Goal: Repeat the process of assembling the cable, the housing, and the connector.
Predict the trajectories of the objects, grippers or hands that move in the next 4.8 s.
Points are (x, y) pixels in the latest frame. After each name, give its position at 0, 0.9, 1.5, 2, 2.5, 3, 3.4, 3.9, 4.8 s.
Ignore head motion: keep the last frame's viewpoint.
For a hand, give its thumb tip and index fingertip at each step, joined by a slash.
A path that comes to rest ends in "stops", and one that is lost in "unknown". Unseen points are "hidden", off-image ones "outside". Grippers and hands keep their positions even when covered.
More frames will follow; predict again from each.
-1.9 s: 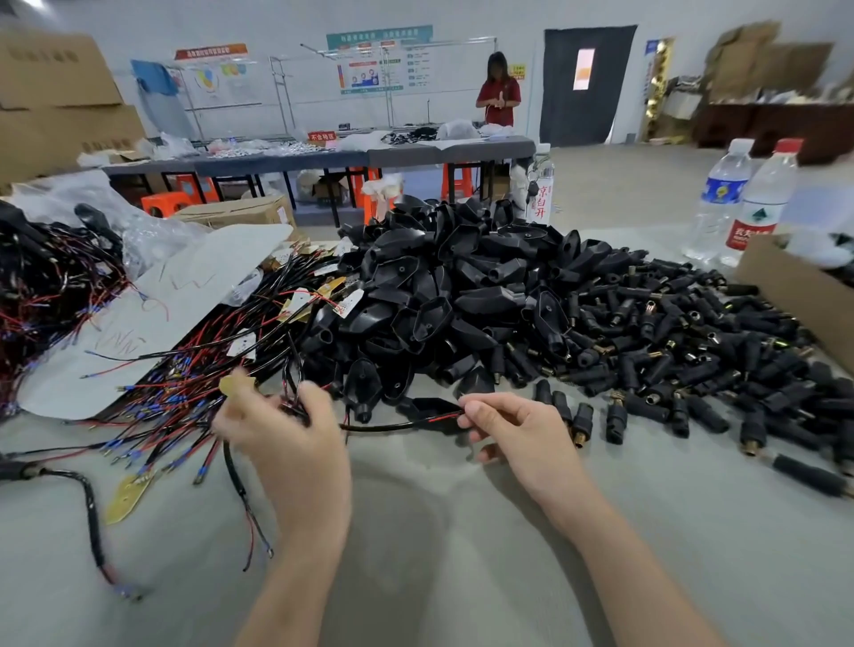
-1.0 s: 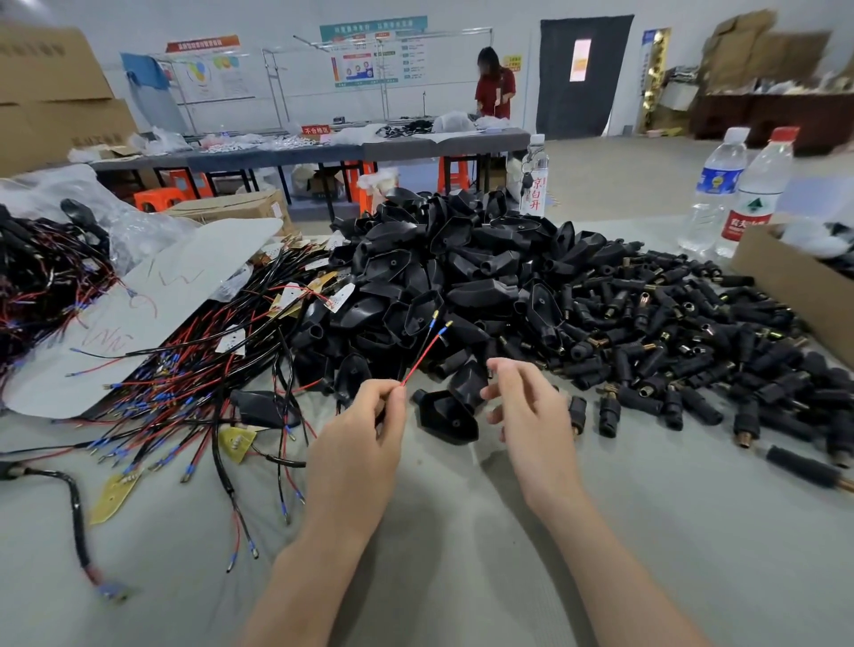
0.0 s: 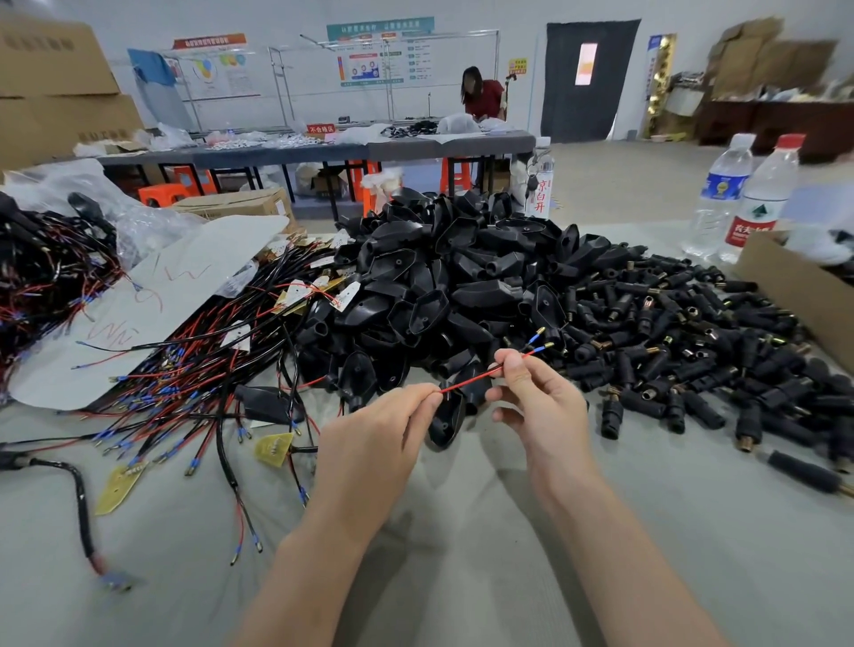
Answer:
red and black cable with LED board: (438, 392) (426, 429) (437, 441) (436, 442) (350, 475) (341, 495) (350, 496) (531, 412) (565, 405)
black plastic housing: (447, 418) (528, 419) (522, 412) (512, 404) (496, 421) (484, 443) (484, 446) (489, 435) (470, 437)
left hand: (432, 397)/(439, 394) (454, 408)/(449, 425) (469, 429)/(459, 445) (471, 431)/(468, 441) (474, 430)/(472, 433) (491, 450)/(479, 398) (502, 466)/(496, 405) (473, 471)/(478, 408) (471, 445)/(468, 401)
right hand: (508, 351)/(486, 352) (512, 422)/(526, 411) (527, 412)/(508, 405) (517, 401)/(497, 399) (522, 384)/(473, 408) (516, 394)/(496, 393) (548, 376)/(527, 378) (603, 358)/(588, 369) (735, 365)/(713, 368)

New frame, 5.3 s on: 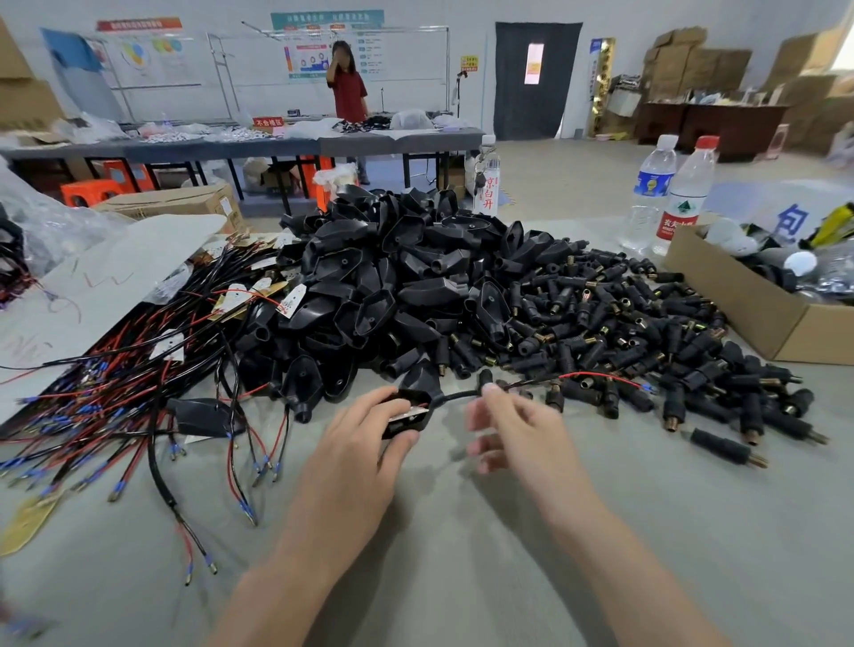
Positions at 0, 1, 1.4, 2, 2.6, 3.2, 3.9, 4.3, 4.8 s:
red and black cable with LED board: (487, 391) (530, 375) (538, 372) (539, 381) (544, 386) (547, 392) (547, 393) (547, 393) (542, 386)
black plastic housing: (407, 414) (418, 412) (415, 403) (419, 405) (433, 414) (433, 417) (436, 414) (437, 415) (448, 427)
left hand: (411, 431)/(412, 402) (408, 425)/(421, 400) (396, 401)/(409, 411) (391, 403)/(398, 391) (396, 415)/(418, 394) (399, 419)/(421, 396) (401, 415)/(417, 396) (401, 417)/(414, 396) (423, 443)/(433, 424)
right hand: (481, 390)/(463, 419) (457, 395)/(438, 382) (451, 391)/(433, 376) (452, 388)/(433, 374) (432, 412)/(437, 387) (431, 418)/(436, 389) (434, 419)/(437, 387) (430, 418)/(435, 386) (463, 382)/(448, 380)

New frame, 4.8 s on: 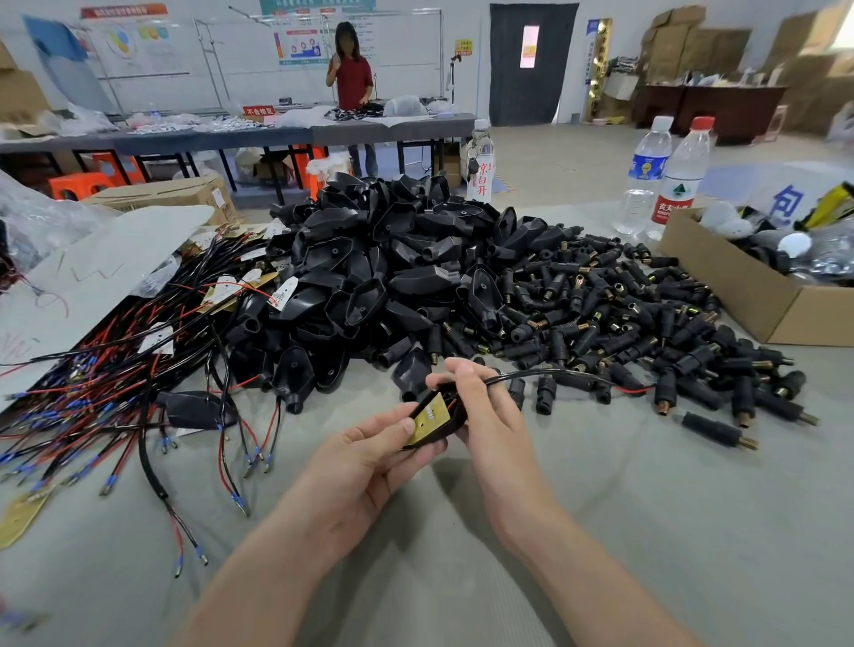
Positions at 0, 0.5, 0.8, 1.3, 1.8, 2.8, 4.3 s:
red and black cable with LED board: (534, 372) (506, 357) (509, 358) (478, 381) (482, 390) (462, 399) (451, 390)
black plastic housing: (438, 415) (353, 404) (348, 406) (328, 422) (288, 430) (280, 423) hidden
left hand: (415, 432)/(425, 413) (326, 409)/(341, 396) (317, 409)/(330, 396) (274, 398)/(291, 383) (456, 405)/(470, 389) (388, 415)/(396, 410) (368, 406)/(383, 393)
right hand: (453, 370)/(438, 368) (547, 333)/(518, 329) (580, 328)/(541, 323) (578, 329)/(562, 322) (549, 331)/(516, 333) (599, 337)/(572, 334) (593, 342)/(567, 341)

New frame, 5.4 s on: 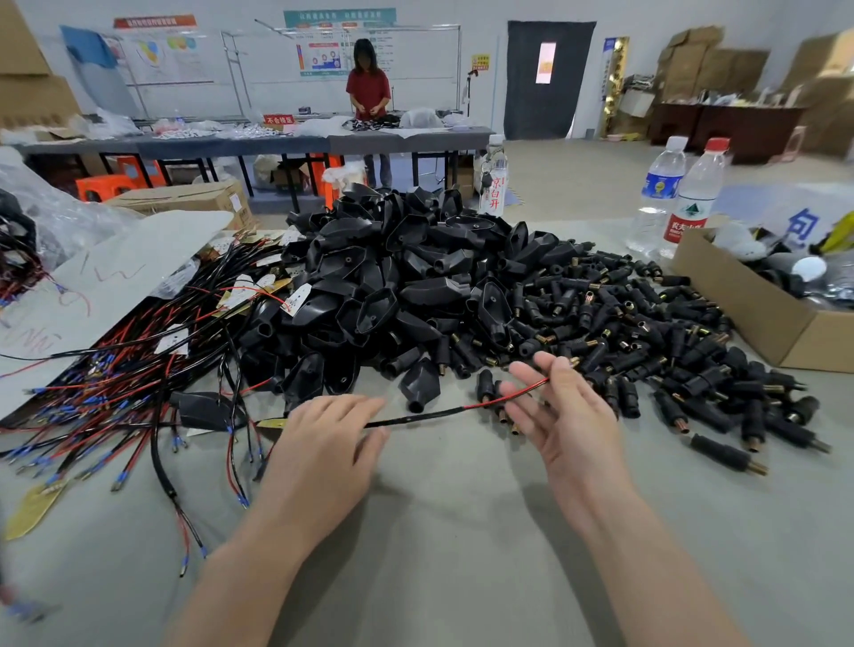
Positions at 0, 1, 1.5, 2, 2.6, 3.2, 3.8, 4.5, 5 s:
red and black cable with LED board: (434, 415) (414, 447) (415, 451) (413, 454) (414, 454) (410, 455) (412, 473) (409, 453) (406, 456)
black cylindrical connector with brass tip: hidden (521, 414) (514, 419) (517, 410) (511, 416) (465, 449) (473, 441) (500, 415) (499, 418)
left hand: (384, 426)/(386, 399) (448, 425)/(461, 439) (447, 422)/(455, 440) (439, 424)/(440, 438) (438, 426)/(438, 434) (435, 418)/(442, 434) (407, 399)/(426, 431) (450, 434)/(423, 474) (449, 436)/(442, 470)
right hand: (555, 360)/(526, 359) (511, 418)/(517, 393) (516, 426)/(505, 408) (523, 418)/(501, 397) (515, 423)/(494, 403) (483, 446)/(461, 417) (496, 422)/(494, 389) (524, 416)/(519, 379) (526, 414)/(519, 378)

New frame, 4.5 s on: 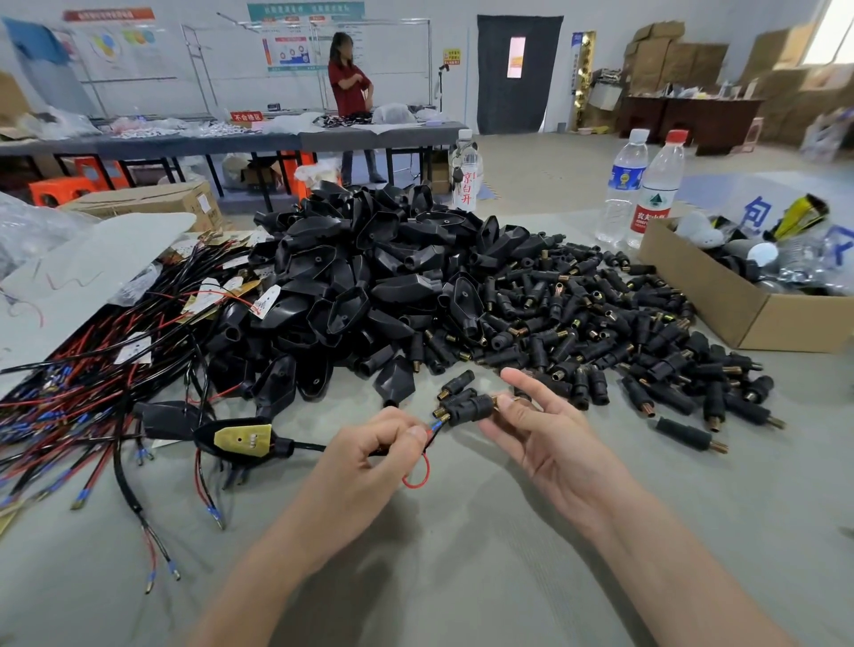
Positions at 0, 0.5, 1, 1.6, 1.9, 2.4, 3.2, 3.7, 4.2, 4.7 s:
red and black cable with LED board: (380, 452) (379, 456) (379, 456) (379, 458) (376, 462) (379, 470) (383, 471) (383, 460) (386, 457) (392, 458)
black cylindrical connector with brass tip: (471, 410) (470, 412) (467, 412) (462, 417) (461, 421) (468, 431) (461, 436) (464, 422) (457, 423) (456, 419)
left hand: (421, 431)/(396, 473) (420, 433)/(416, 468) (410, 427)/(432, 456) (409, 427)/(428, 464) (415, 438)/(426, 477) (421, 453)/(436, 504) (433, 441)/(417, 481) (427, 440)/(422, 450) (433, 440)/(431, 445) (431, 437)/(432, 444)
right hand: (495, 409)/(490, 372) (497, 407)/(490, 372) (495, 406)/(491, 371) (492, 407)/(487, 374) (489, 411)/(482, 384) (487, 416)/(474, 388) (476, 422)/(473, 401) (487, 408)/(488, 386) (485, 410)/(479, 383) (486, 405)/(483, 377)

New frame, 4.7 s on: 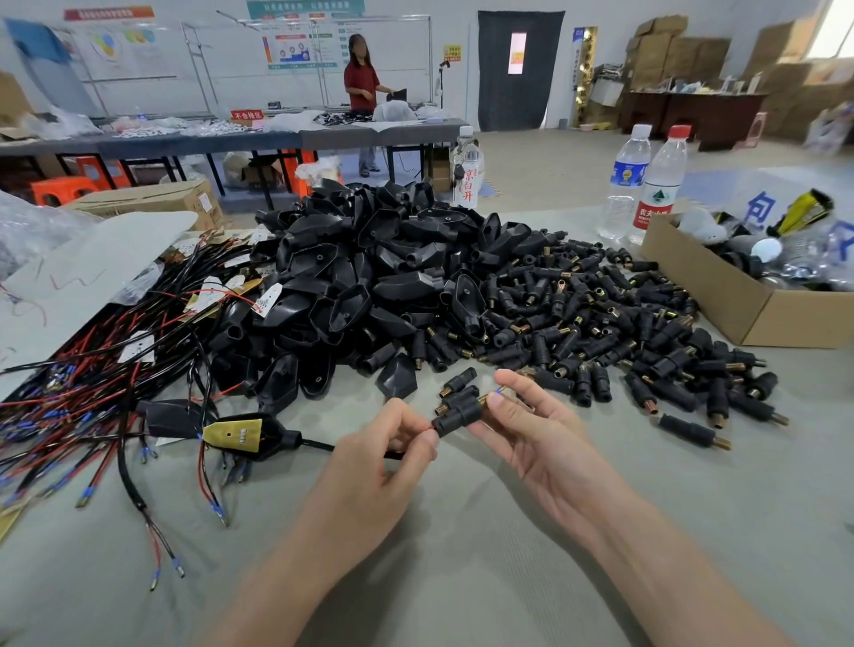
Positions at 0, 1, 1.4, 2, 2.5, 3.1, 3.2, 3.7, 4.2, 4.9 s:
red and black cable with LED board: (394, 455) (397, 447) (399, 442) (382, 423) (411, 425) (400, 429) (398, 430) (405, 428) (408, 431) (402, 428)
black plastic housing: (252, 436) (249, 437) (249, 437) (243, 438) (266, 440) (284, 441) stops
black cylindrical connector with brass tip: (458, 416) (439, 424) (438, 421) (425, 406) (466, 399) (468, 393) (471, 396) (470, 398) (459, 409) (458, 408)
left hand: (433, 435)/(434, 441) (439, 440)/(435, 416) (432, 435)/(432, 417) (412, 422)/(414, 402) (419, 432)/(422, 424) (423, 421)/(423, 426) (422, 424)/(424, 427) (423, 422)/(427, 426) (424, 427)/(428, 426) (421, 429)/(423, 428)
right hand: (488, 402)/(485, 374) (510, 384)/(507, 367) (516, 382)/(511, 364) (508, 387)/(504, 366) (546, 365)/(546, 345) (520, 368)/(501, 366) (494, 380)/(469, 375) (489, 392)/(468, 372) (480, 400)/(459, 383) (482, 392)/(456, 381)

